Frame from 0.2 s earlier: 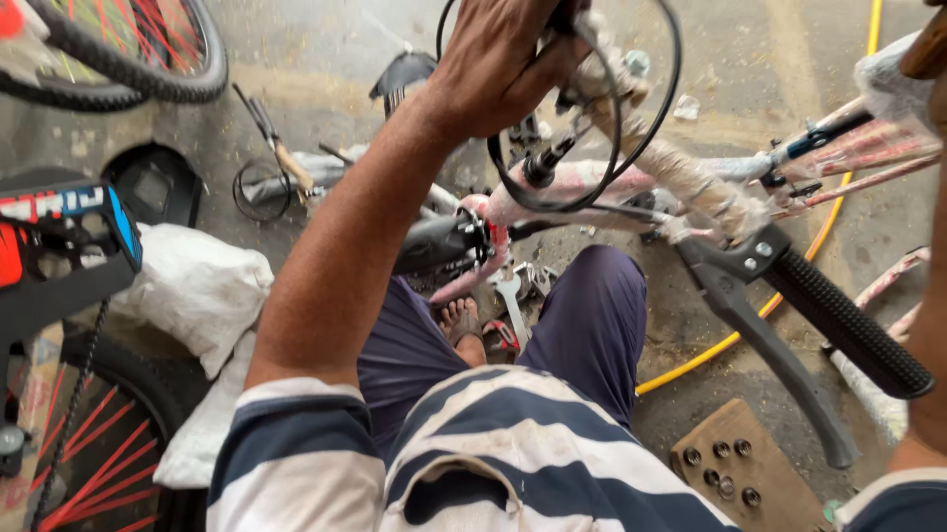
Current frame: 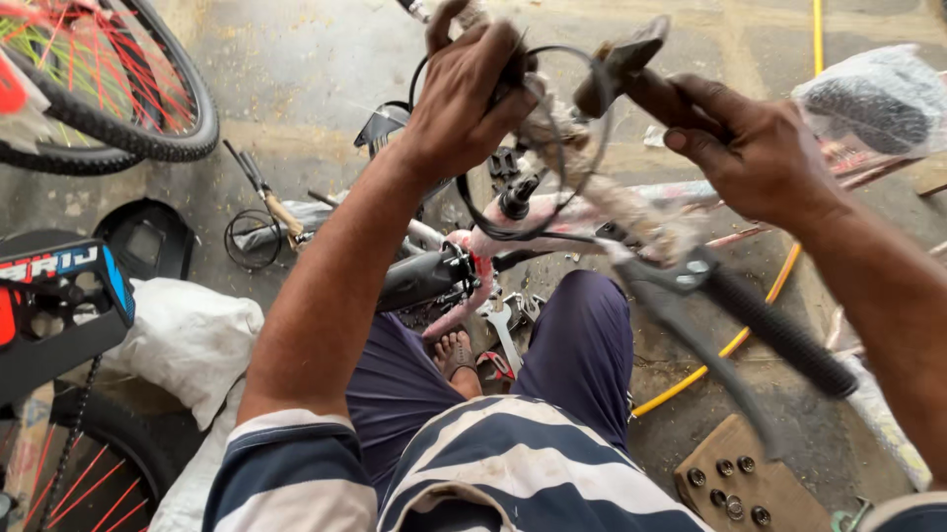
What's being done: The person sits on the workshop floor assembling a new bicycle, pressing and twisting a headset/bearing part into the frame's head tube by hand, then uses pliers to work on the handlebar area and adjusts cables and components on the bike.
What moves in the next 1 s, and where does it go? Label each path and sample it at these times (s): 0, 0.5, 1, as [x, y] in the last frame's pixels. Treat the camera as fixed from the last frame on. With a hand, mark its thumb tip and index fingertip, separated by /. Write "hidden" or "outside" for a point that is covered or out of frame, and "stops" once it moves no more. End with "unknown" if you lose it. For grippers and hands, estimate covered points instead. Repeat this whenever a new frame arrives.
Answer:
hammer with wooden handle: [648, 89] [654, 85] [704, 62]
left hand: [527, 92]/[511, 66] [528, 88]/[506, 73] [523, 93]/[500, 82]
right hand: [707, 105]/[709, 91] [748, 81]/[740, 87] [709, 97]/[716, 62]

